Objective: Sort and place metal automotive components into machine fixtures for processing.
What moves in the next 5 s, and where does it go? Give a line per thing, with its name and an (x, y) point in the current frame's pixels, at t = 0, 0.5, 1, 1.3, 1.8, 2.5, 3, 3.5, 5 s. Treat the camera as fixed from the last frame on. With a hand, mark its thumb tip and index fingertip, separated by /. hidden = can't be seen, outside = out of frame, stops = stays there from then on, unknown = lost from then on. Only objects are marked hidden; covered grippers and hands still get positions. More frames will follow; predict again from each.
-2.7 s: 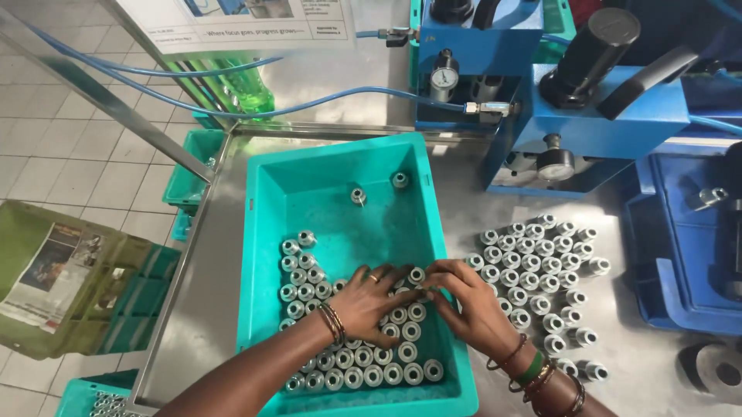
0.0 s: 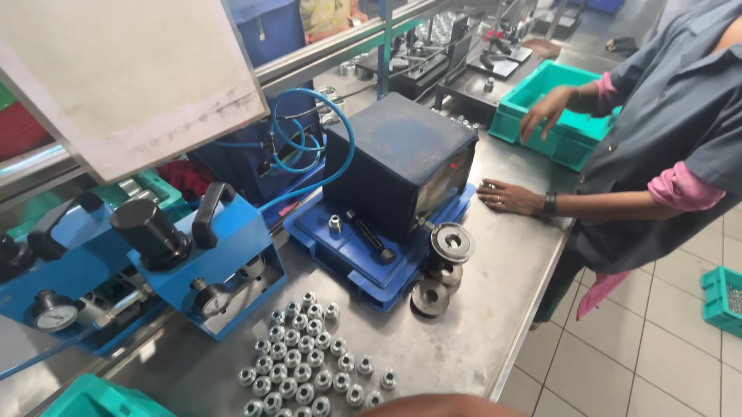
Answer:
handful of steel sleeves: hidden hidden hidden outside outside (404, 397) (375, 394) (347, 394) (347, 394)
right hand: outside (439, 372)/(417, 354) (387, 392)/(363, 331) (376, 398)/(359, 330) (362, 408)/(345, 328) (443, 407)/(416, 360) outside/(364, 338) (374, 390)/(356, 347) (392, 384)/(376, 352)

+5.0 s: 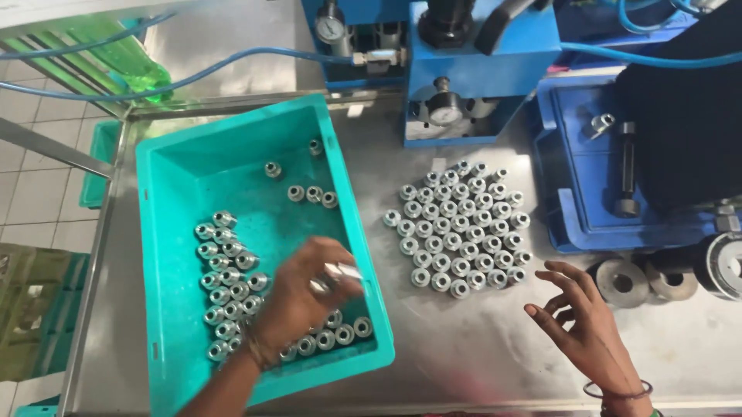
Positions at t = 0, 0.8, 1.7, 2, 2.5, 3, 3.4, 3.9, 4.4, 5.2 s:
teal plastic bin: (261, 255) (261, 255) (261, 255) (261, 255) (261, 255) (261, 255) (261, 255) (261, 255) (261, 255) (266, 222)
handful of steel sleeves: (334, 278) (493, 302) (485, 303) (485, 303) (485, 303) (485, 303) (485, 303) hidden hidden hidden
handful of steel sleeves: (306, 189) (306, 189) (322, 185) (320, 184) (326, 204) (311, 228) (464, 368) (471, 303) (429, 309) hidden
handful of steel sleeves: (217, 231) (217, 231) (217, 231) (217, 231) (217, 231) (217, 231) (217, 231) (217, 231) (217, 231) (239, 213)
left hand: (365, 288)/(355, 265) (491, 312)/(493, 284) (317, 192)/(314, 160) (331, 214)/(323, 167) (340, 231)/(339, 206) (330, 242)/(321, 218) (485, 399)/(468, 356) (489, 332)/(487, 299) (254, 304)/(242, 282) (240, 345)/(218, 341)
right hand: (527, 311)/(536, 274) (490, 329)/(518, 257) (483, 325)/(517, 242) (483, 322)/(516, 240) (485, 325)/(518, 241) (484, 330)/(519, 244) (494, 334)/(524, 252) (487, 325)/(517, 249) (390, 272)/(377, 223) (257, 244)/(215, 222)

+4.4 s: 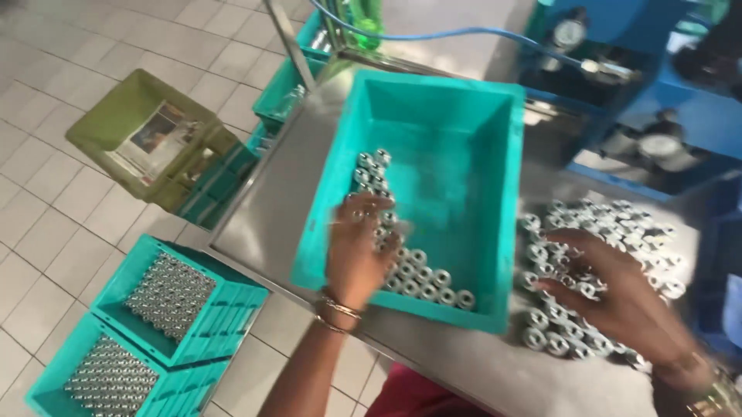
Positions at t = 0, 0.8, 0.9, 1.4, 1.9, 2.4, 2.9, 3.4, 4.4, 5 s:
teal plastic bin: (420, 197) (413, 190) (419, 192) (404, 183) (402, 181) (398, 175) (394, 188) (407, 206) stops
handful of steel sleeves: (374, 166) (395, 179) (399, 178) (402, 176) (401, 178) (402, 176) (571, 284) outside (576, 381) (599, 411)
handful of steel sleeves: hidden hidden hidden hidden hidden (366, 189) (366, 189) (381, 207) (454, 240) (458, 238)
left hand: (404, 248)/(409, 225) (361, 277)/(343, 264) (364, 282)/(337, 278) (337, 250)/(314, 250) (336, 247)/(316, 250) (331, 245)/(312, 249) (320, 227)/(310, 225) (393, 234)/(393, 191) (447, 269)/(470, 234) (460, 254)/(481, 232)
right hand: (533, 285)/(542, 236) (396, 207)/(371, 174) (396, 201)/(383, 174) (393, 198)/(382, 177) (392, 193)/(384, 170) (392, 186)/(380, 169) (527, 299)/(533, 260) outside (533, 344)/(557, 319) (545, 357)/(571, 338)

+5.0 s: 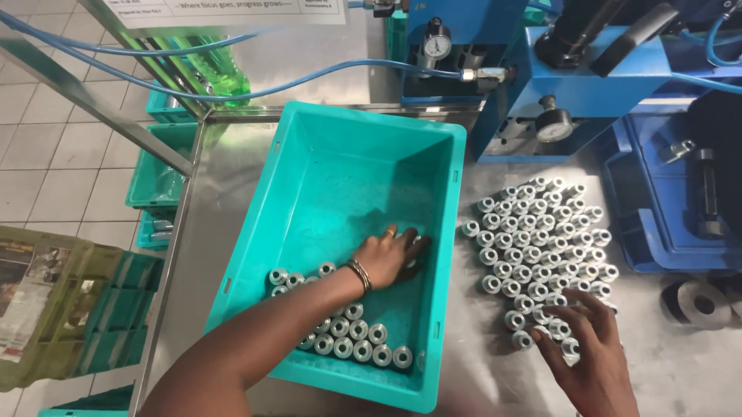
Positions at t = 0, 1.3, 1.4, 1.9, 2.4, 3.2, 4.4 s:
teal plastic bin: (345, 253) (345, 253) (345, 253) (345, 253) (345, 253) (345, 253) (367, 233)
handful of steel sleeves: (408, 253) (411, 229) (412, 227) (418, 218) (380, 217) (529, 352) hidden
handful of steel sleeves: hidden hidden hidden hidden hidden (320, 271) (298, 270)
left hand: (416, 266)/(426, 237) (415, 259)/(421, 222) (414, 255)/(424, 226) (422, 238)/(433, 221) (398, 198)/(393, 193) (539, 380)/(547, 358) (274, 307)/(267, 300)
right hand: (534, 338)/(548, 310) (594, 366)/(608, 341) (588, 362)/(603, 336) (569, 349)/(583, 326) (572, 358)/(583, 331) (589, 383)/(609, 339) (313, 285)/(282, 272)

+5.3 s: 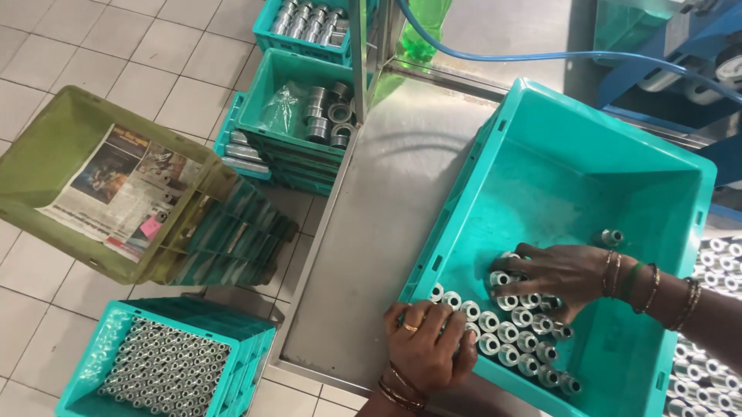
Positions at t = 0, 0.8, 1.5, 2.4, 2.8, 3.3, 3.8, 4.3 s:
teal plastic bin: (562, 255) (555, 251) (570, 277) (591, 295) stops
handful of steel sleeves: (510, 281) (490, 252) (608, 272) outside (688, 412) hidden hidden hidden
handful of steel sleeves: hidden hidden (542, 325) (552, 317) (572, 342) (612, 266) (625, 256) (619, 271)
left hand: (469, 331)/(462, 318) (466, 329)/(458, 318) (479, 332)/(469, 318) (528, 308)/(557, 280) (522, 336)/(581, 364) (593, 291)/(622, 264) (617, 282)/(644, 242) (606, 298)/(637, 257)
right hand: (561, 323)/(487, 293) (488, 288)/(471, 243) (590, 302)/(597, 260) outside/(681, 399) (651, 411)/(679, 393) (651, 394)/(682, 366) (616, 366)/(620, 340) (676, 355)/(722, 335)

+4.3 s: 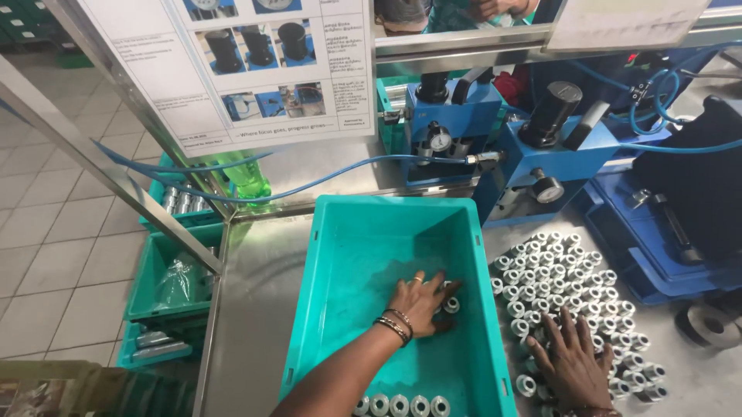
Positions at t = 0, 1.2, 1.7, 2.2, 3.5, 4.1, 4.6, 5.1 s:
teal plastic bin: (397, 324) (397, 324) (397, 324) (397, 324) (397, 324) (397, 324) (417, 337) (412, 331)
handful of steel sleeves: (448, 298) (447, 304) (415, 279) (593, 403) outside outside stops
handful of steel sleeves: outside outside outside outside outside outside outside (398, 383)
left hand: (453, 324)/(456, 281) (446, 310)/(452, 296) (426, 255)/(425, 256) (597, 365)/(591, 356) outside outside/(369, 397) outside/(382, 375) outside/(388, 351)
right hand: (532, 347)/(550, 314) (444, 403)/(444, 379) (463, 412)/(464, 392) outside/(738, 366) outside outside outside outside

